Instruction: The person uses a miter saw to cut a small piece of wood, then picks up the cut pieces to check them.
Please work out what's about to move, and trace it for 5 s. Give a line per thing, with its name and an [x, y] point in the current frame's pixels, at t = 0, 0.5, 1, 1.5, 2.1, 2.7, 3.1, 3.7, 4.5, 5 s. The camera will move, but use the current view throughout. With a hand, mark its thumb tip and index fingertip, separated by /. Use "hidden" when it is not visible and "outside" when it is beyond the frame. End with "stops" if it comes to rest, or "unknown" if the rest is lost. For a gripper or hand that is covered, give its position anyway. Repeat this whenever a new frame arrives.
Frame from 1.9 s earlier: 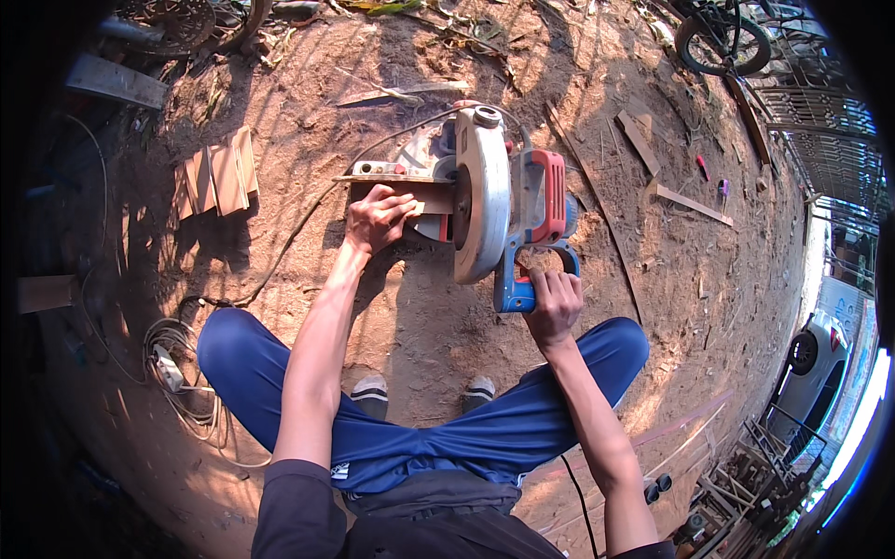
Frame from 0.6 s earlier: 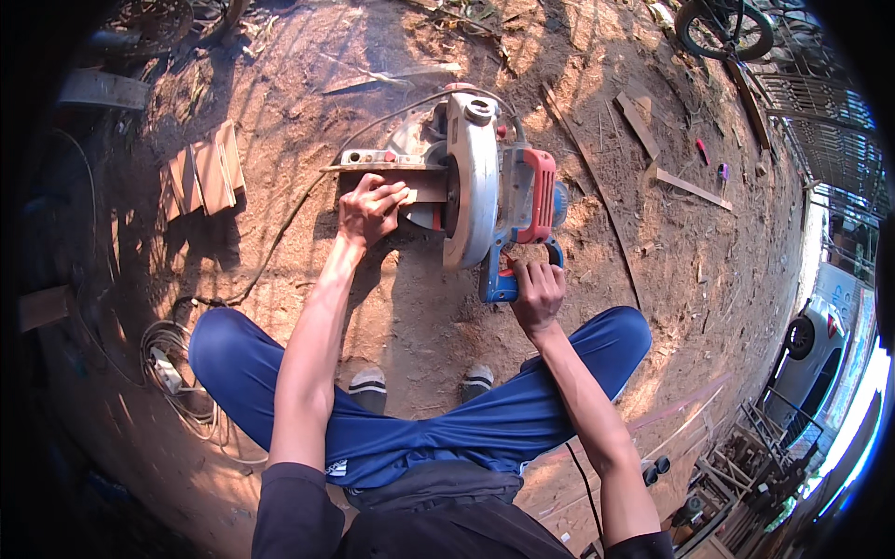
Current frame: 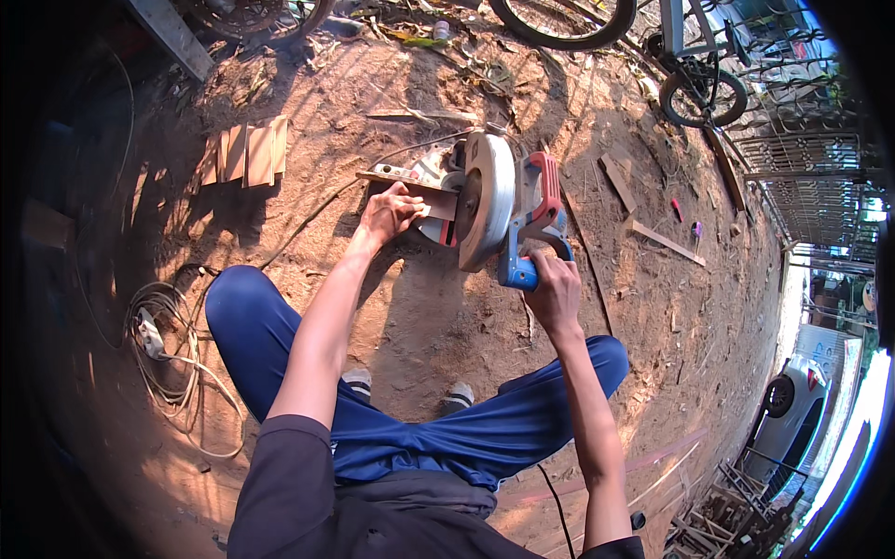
miter saw with blue handle: [503, 203] [512, 187] [511, 186] [510, 185] [508, 186] [512, 177] stops
short wood slat: [428, 203] [418, 223] [396, 227] [231, 172] [293, 155] stops
wood slat with black cut mark: hidden hidden [526, 237] [526, 237] [526, 237] [526, 237] [523, 225] [523, 230] [523, 229] [507, 239]
left hand: [417, 214]/[423, 208] [405, 226]/[402, 220] [379, 225]/[384, 209] [232, 174]/[221, 187] [328, 163]/[306, 151] [314, 176]/[292, 136] [344, 176]/[320, 134] [349, 181]/[327, 136] stops
right hand: [532, 275]/[530, 257] [540, 252]/[556, 199] [540, 251]/[559, 191] [540, 250]/[556, 193] [540, 249]/[557, 193] [612, 190]/[605, 189] [538, 225]/[548, 221] [539, 240]/[545, 227] [551, 230]/[545, 223] [537, 249]/[532, 254]

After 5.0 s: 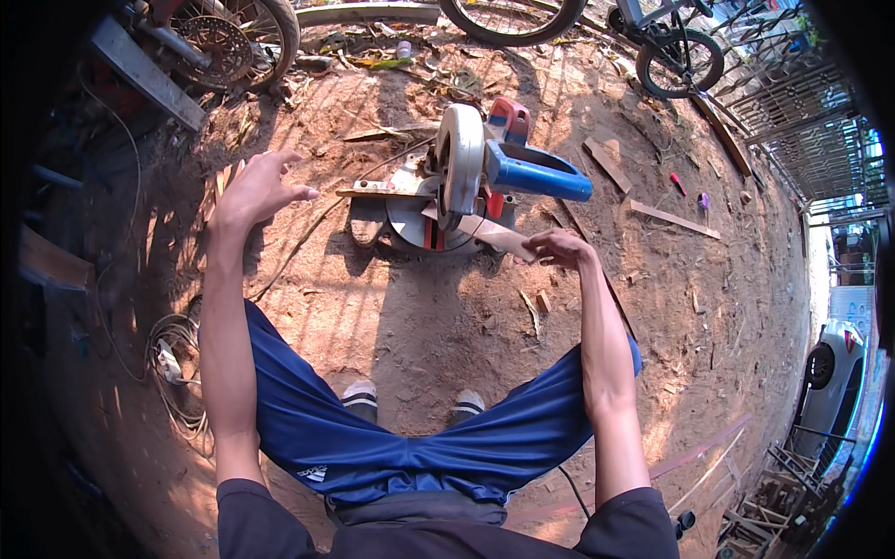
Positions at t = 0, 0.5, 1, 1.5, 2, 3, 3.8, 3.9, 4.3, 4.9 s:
wood slat with black cut mark: [487, 232] [441, 315] [427, 227] [430, 228] [417, 214] [424, 248] [439, 252] [439, 252] [443, 272] [432, 227]
left hand: [314, 197]/[295, 161] [330, 199]/[312, 163] [330, 196]/[317, 157] [391, 232]/[391, 211] [390, 228]/[396, 210] [402, 275]/[394, 258] [364, 214]/[345, 200] [372, 205]/[356, 192] [399, 284]/[406, 260] [386, 238]/[391, 223]
right hand: [527, 241]/[523, 248] [397, 335]/[397, 328] [327, 341]/[337, 331] [435, 350]/[441, 322] [423, 354]/[431, 326] [426, 311]/[440, 304] [486, 235]/[492, 225] [491, 227]/[507, 217] [487, 296]/[490, 264] [484, 245]/[481, 225]

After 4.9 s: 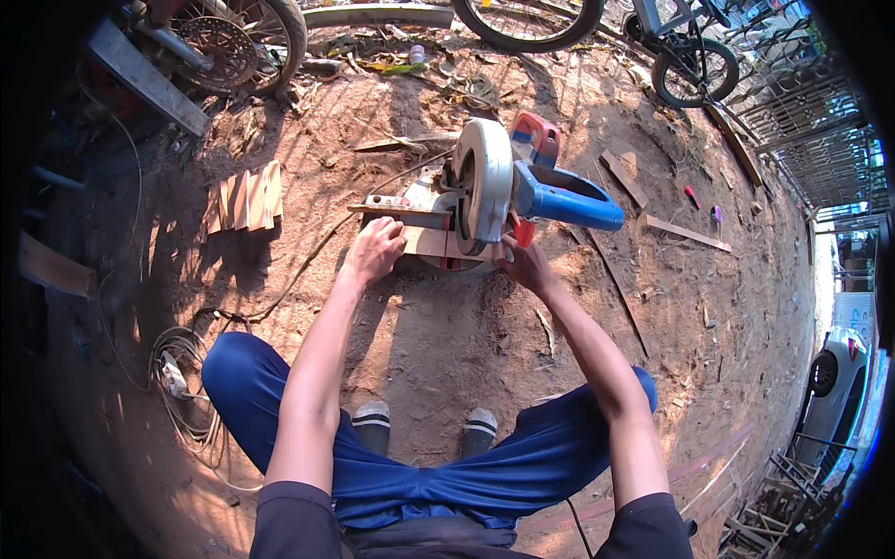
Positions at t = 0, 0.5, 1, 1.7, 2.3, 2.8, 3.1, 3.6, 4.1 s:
miter saw with blue handle: [496, 187] [496, 187] [496, 187] [496, 187] [496, 187] [496, 187] [496, 187] [495, 207] [493, 223]
wood slat with black cut mark: [447, 245] [445, 242] [456, 232] [453, 231] [453, 230] [452, 229] [453, 228] [450, 228] [439, 225]
left hand: [399, 254]/[405, 238] [397, 251]/[401, 239] [405, 231]/[401, 225] [414, 228]/[407, 226] [410, 223]/[416, 222] [406, 226]/[419, 220] [406, 226]/[415, 222] [409, 232]/[422, 221] [411, 233]/[423, 221]
right hand: [501, 263]/[499, 243] [497, 264]/[495, 244] [502, 244]/[505, 223] [505, 237]/[509, 227] [502, 238]/[500, 222] [516, 274]/[527, 277] [531, 220]/[568, 173] [557, 220]/[568, 182] [547, 270]/[539, 249]

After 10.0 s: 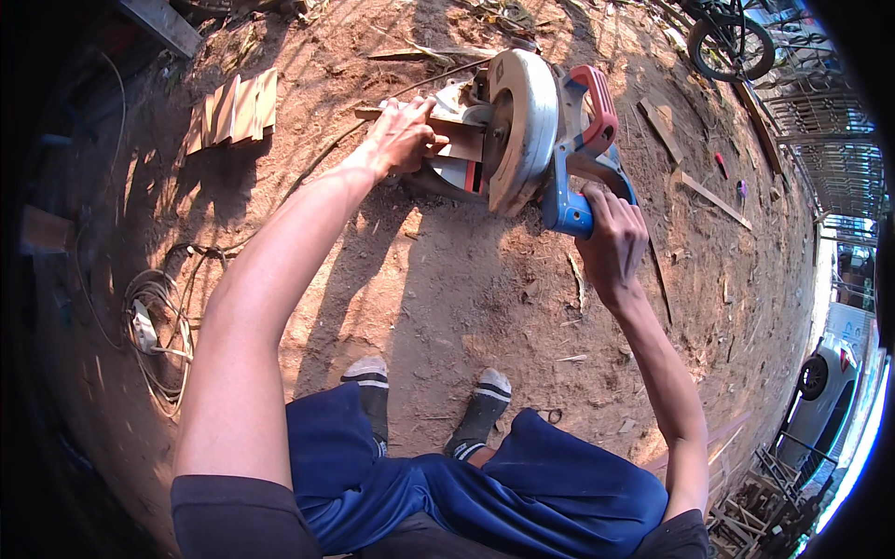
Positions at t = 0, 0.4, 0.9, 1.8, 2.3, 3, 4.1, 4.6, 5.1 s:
left hand: [423, 159]/[443, 142] [423, 160]/[445, 142] [420, 159]/[445, 140] [422, 149]/[438, 141] [437, 142]/[441, 125] [430, 149]/[428, 146] [429, 147]/[429, 147] [431, 150]/[427, 148] [436, 144]/[431, 141]
right hand: [585, 211]/[585, 192] [583, 214]/[582, 194] [581, 219]/[582, 198] [577, 221]/[579, 200] [567, 218]/[578, 197] [576, 218]/[579, 196] [567, 218]/[575, 202] stops

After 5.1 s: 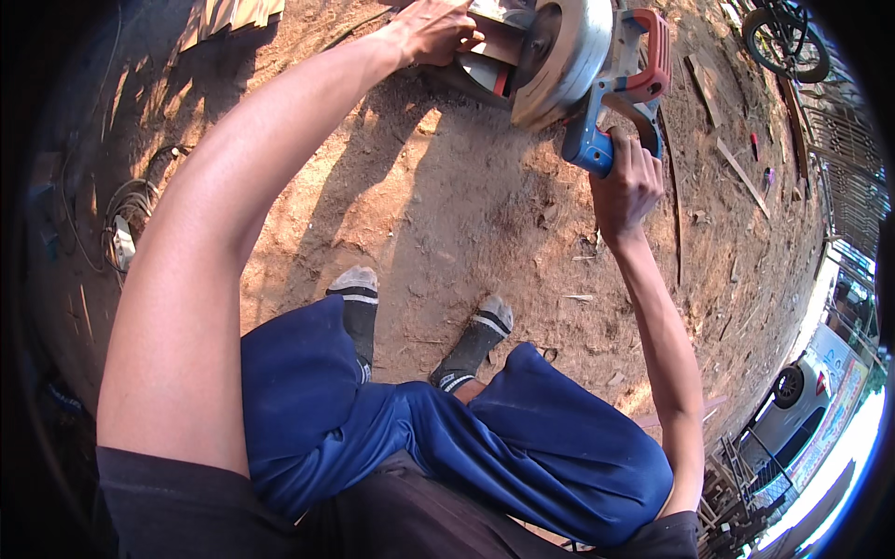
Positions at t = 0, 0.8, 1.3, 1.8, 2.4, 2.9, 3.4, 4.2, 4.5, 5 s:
miter saw with blue handle: [578, 59] [595, 36] [598, 21] [597, 20] [598, 17] [601, 18] [594, 16] stops
wood slat with black cut mark: [495, 41] [488, 41] [471, 42] [455, 49] [273, 157] [202, 130] [198, 74] [198, 74] [203, 77] [304, 141]
left hand: [466, 44]/[460, 42] [451, 38]/[482, 39] [434, 60]/[471, 42] [429, 63]/[448, 44] [265, 183]/[273, 179] [215, 146]/[202, 144] [320, 188]/[317, 171] [234, 145]/[212, 141] [213, 100]/[187, 101] [303, 175]/[288, 164]
right hand: [599, 144]/[610, 128] [658, 114]/[667, 83] [655, 89]/[687, 33] [659, 80]/[690, 29] [660, 83]/[691, 29] [663, 83]/[692, 28] [765, 114]/[778, 81] [642, 209]/[650, 203] [649, 227]/[658, 224] [549, 288]/[551, 278]

